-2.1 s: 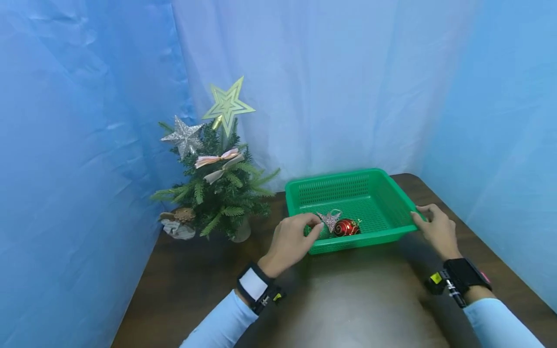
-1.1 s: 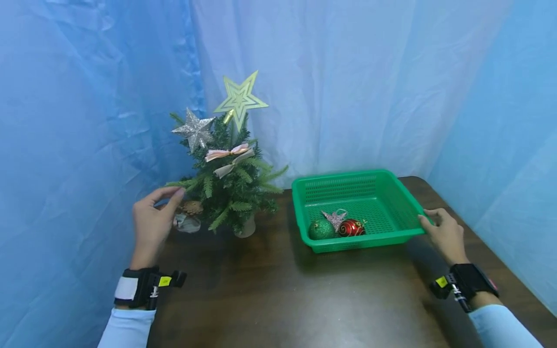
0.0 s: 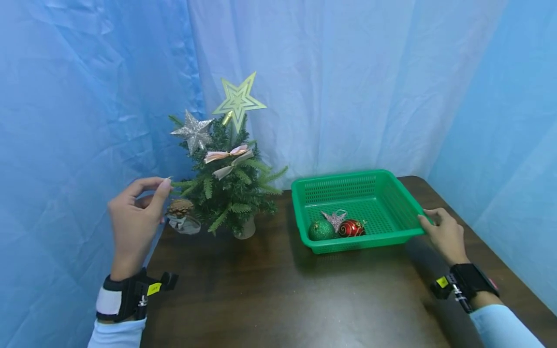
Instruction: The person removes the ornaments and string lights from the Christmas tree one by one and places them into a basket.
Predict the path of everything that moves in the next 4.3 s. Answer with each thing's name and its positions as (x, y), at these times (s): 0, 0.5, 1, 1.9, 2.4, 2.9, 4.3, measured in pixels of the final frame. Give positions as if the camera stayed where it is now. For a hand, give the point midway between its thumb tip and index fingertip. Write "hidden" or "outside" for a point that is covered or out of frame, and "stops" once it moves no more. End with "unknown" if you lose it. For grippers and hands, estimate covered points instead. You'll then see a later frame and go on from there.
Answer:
brown pine cone ornament: (181, 208) (210, 212) (228, 216) (253, 216) (269, 219) (280, 217) (307, 216)
left hand: (169, 181) (199, 188) (219, 191) (246, 191) (263, 193) (276, 194) (307, 196)

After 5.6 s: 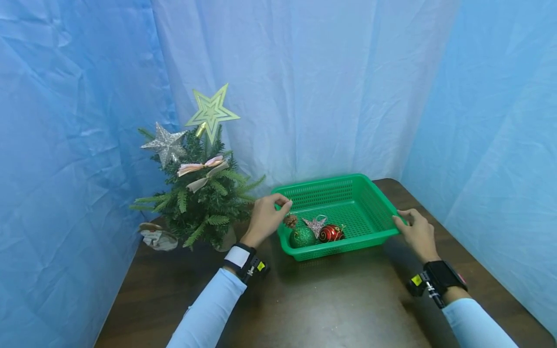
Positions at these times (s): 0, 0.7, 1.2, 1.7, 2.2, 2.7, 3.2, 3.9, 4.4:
brown pine cone ornament: (291, 220) (297, 224) (295, 226) (295, 228) (298, 228) stops
left hand: (289, 203) (294, 206) (293, 206) (289, 212) (296, 225) (192, 195) (116, 218) (140, 216) (142, 216)

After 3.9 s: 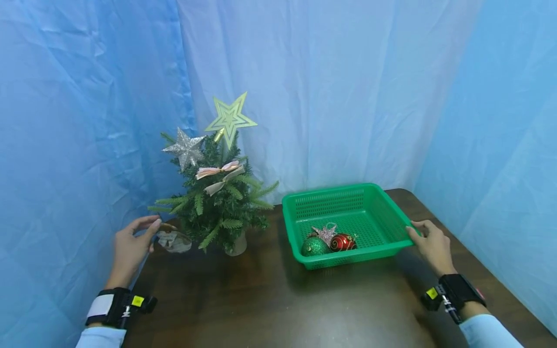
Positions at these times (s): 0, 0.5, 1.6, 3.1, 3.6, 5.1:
round wooden ornament with white figure: (173, 239) (173, 238) (159, 234) (152, 228) (157, 224) (169, 251)
left hand: (157, 216) (159, 217) (148, 209) (140, 200) (147, 198) (155, 220)

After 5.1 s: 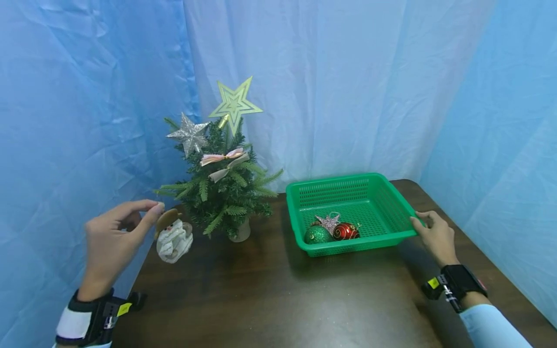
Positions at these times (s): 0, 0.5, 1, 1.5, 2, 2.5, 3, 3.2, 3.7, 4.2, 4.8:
round wooden ornament with white figure: (174, 238) (190, 241) (207, 243) (214, 246) (230, 248) (248, 245) (261, 238) (269, 236) (282, 229) (291, 226) (294, 222)
left hand: (160, 206) (177, 210) (193, 215) (203, 216) (218, 218) (237, 216) (254, 210) (261, 208) (279, 201) (289, 201) (294, 197)

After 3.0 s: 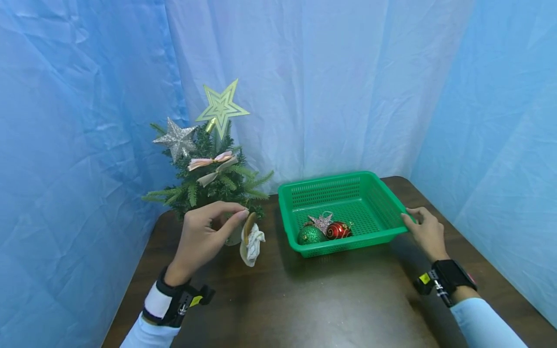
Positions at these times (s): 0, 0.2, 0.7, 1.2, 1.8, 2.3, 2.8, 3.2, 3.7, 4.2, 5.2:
round wooden ornament with white figure: (252, 241) (259, 239) (272, 231) (282, 228) (285, 223) (291, 217) (301, 214) (300, 213) (298, 216) (302, 214) (308, 217)
left hand: (243, 213) (250, 211) (268, 203) (279, 202) (284, 198) (289, 191) (297, 188) (300, 189) (297, 189) (300, 190) (210, 175)

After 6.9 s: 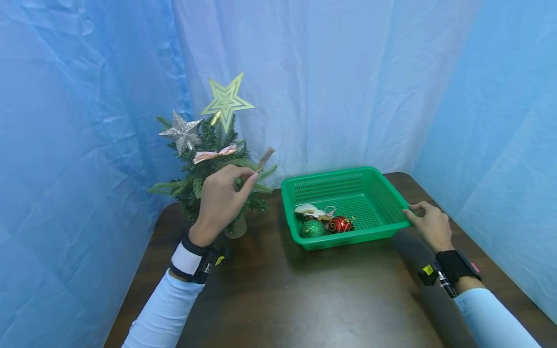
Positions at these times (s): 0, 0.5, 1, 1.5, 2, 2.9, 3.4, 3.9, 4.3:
gray-beige ribbon bow: (260, 165) (276, 175) (290, 184) (296, 187) (303, 191) (307, 196) (308, 197) (314, 201) (316, 201)
left hand: (255, 175) (270, 184) (283, 191) (290, 195) (297, 199) (301, 203) (303, 203) (309, 206) (312, 206)

